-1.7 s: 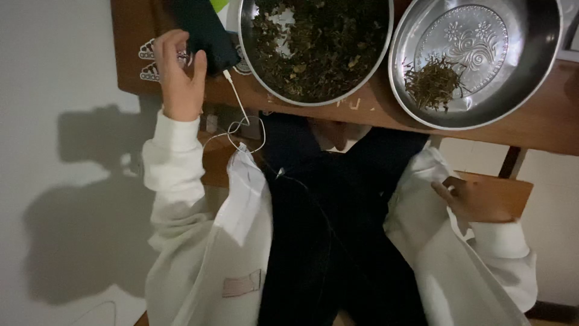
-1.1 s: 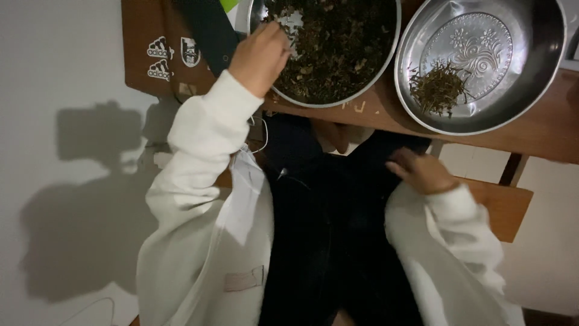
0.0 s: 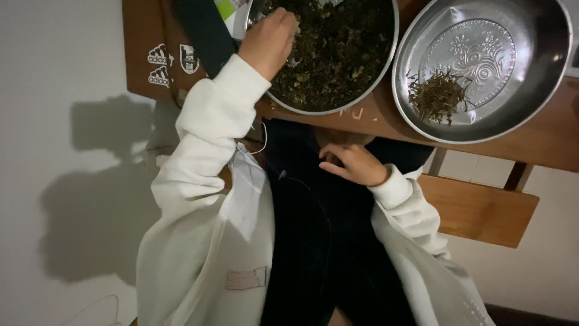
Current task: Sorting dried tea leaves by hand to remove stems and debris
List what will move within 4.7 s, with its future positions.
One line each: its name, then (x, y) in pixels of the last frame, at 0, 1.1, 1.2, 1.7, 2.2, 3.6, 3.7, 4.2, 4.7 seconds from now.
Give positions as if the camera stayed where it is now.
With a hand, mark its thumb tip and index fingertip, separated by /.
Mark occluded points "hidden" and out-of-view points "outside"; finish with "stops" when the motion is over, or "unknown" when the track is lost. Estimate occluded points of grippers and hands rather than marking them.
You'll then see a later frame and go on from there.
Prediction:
small dried tea sprig: hidden (305, 109) (308, 110) (303, 97) hidden hidden hidden hidden hidden
left hand: (287, 32)/(289, 34) (300, 104)/(300, 106) (303, 105)/(307, 105) (291, 97)/(293, 92) (253, 170)/(253, 179) (271, 206)/(282, 203) (265, 196)/(265, 200) (298, 111)/(288, 100) (310, 90)/(304, 74)
right hand: (322, 167)/(321, 156) (322, 117)/(331, 113) (316, 112)/(320, 102) (315, 98)/(315, 95) (345, 75)/(345, 74) (295, 188)/(281, 191) (295, 182)/(283, 181) (339, 133)/(340, 127) (353, 99)/(358, 92)

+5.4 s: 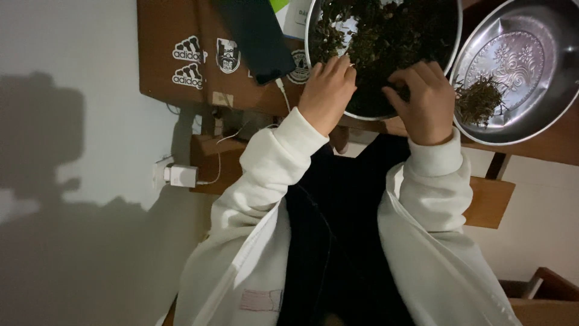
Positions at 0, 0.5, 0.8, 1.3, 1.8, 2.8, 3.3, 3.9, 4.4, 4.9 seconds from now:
small dried tea sprig: hidden hidden hidden hidden hidden (415, 116) (472, 96) hidden hidden hidden
left hand: (350, 84)/(348, 81) (331, 41)/(334, 40) (322, 26)/(341, 13) (308, 28)/(329, 13) (332, 43)/(344, 37) (396, 114)/(403, 114) (392, 40)/(388, 43) (374, 11)/(377, 11) (355, 11)/(374, 11) (388, 26)/(388, 29)
right hand: (385, 86)/(395, 79) (410, 93)/(421, 89) (429, 99)/(438, 99) (446, 103)/(456, 103) (438, 109)/(445, 110) (419, 118)/(417, 118) (474, 98)/(477, 100) (493, 97)/(498, 98) (481, 96)/(487, 96) (465, 96)/(472, 94)

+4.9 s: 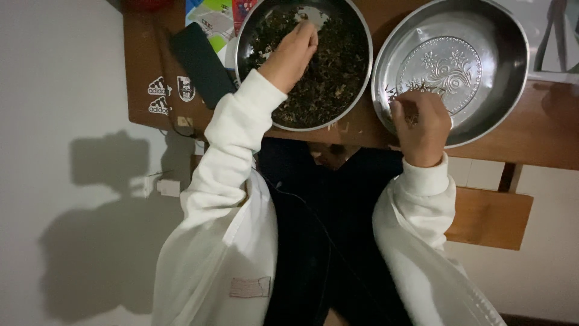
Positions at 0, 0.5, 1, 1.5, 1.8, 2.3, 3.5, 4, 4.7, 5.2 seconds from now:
small dried tea sprig: hidden (306, 54) (318, 85) (332, 109) (332, 106) (335, 106) hidden hidden hidden hidden
left hand: (313, 46)/(309, 49) (306, 56)/(306, 51) (315, 93)/(317, 77) (329, 110)/(337, 99) (328, 109)/(335, 101) (330, 109)/(339, 100) (321, 69)/(323, 64) (304, 85)/(297, 80) (268, 78)/(267, 72) (264, 76)/(269, 71)
right hand: (398, 101)/(400, 99) (380, 102)/(386, 104) (352, 108)/(353, 113) (329, 109)/(332, 105) (328, 108)/(332, 105) (336, 106)/(336, 103) (420, 99)/(419, 93) (397, 98)/(400, 96) (393, 98)/(394, 96) (393, 100)/(392, 98)

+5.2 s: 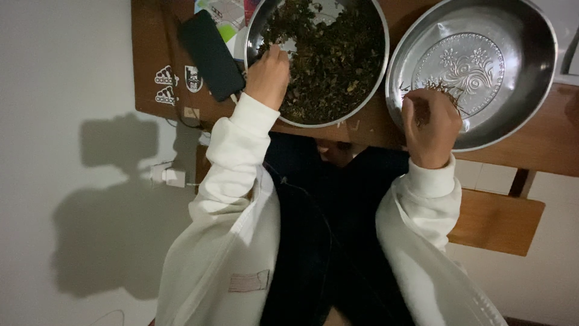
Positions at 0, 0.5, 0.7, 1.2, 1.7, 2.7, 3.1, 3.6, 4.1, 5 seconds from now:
small dried tea sprig: hidden hidden hidden hidden hidden (331, 121) (335, 127) (340, 133) (388, 104) hidden
left hand: (276, 68)/(282, 64) (276, 62)/(277, 71) (269, 55)/(272, 59) (281, 54)/(287, 49) (278, 53)/(285, 51) (327, 120)/(330, 114) (329, 132)/(337, 123) (337, 141)/(342, 126) (324, 86)/(317, 84) (320, 74)/(317, 82)
right hand: (411, 100)/(410, 97) (411, 98)/(411, 96) (411, 98)/(411, 97) (408, 99)/(410, 98) (409, 98)/(410, 97) (334, 120)/(336, 116) (330, 126)/(334, 122) (333, 137)/(342, 133) (388, 107)/(394, 105) (433, 91)/(439, 96)

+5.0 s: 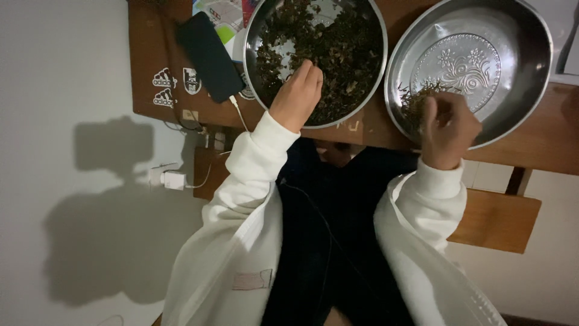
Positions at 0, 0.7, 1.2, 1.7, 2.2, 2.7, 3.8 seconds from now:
left hand: (318, 78)/(314, 85) (323, 92)/(321, 95) (324, 94)/(321, 97) (322, 95)/(320, 97) (317, 97)/(320, 96) (316, 97)/(319, 95) (313, 94)/(313, 96)
right hand: (429, 94)/(435, 98) (331, 95)/(332, 89) (331, 95)/(329, 92) (331, 96)/(328, 93) (330, 95)/(329, 96) (332, 101)/(331, 99) (331, 96)/(331, 93)

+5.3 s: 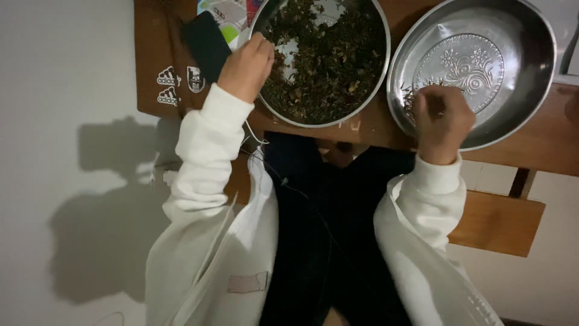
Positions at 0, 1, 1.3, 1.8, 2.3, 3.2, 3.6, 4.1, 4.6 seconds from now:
small dried tea sprig: hidden hidden hidden hidden (293, 55) (329, 83) (333, 90) (338, 99) (377, 94)
left hand: (268, 59)/(267, 57) (267, 55)/(276, 48) (263, 62)/(279, 46) (258, 68)/(279, 48) (292, 68)/(290, 67) (323, 84)/(320, 85) (330, 94)/(326, 91) (335, 98)/(331, 102) (314, 81)/(309, 80)
right hand: (421, 92)/(424, 94) (444, 93)/(442, 92) (435, 94)/(439, 93) (436, 96)/(435, 92) (402, 97)/(404, 96) (332, 83)/(332, 84) (338, 86)/(336, 88) (340, 97)/(340, 96) (374, 97)/(377, 94)

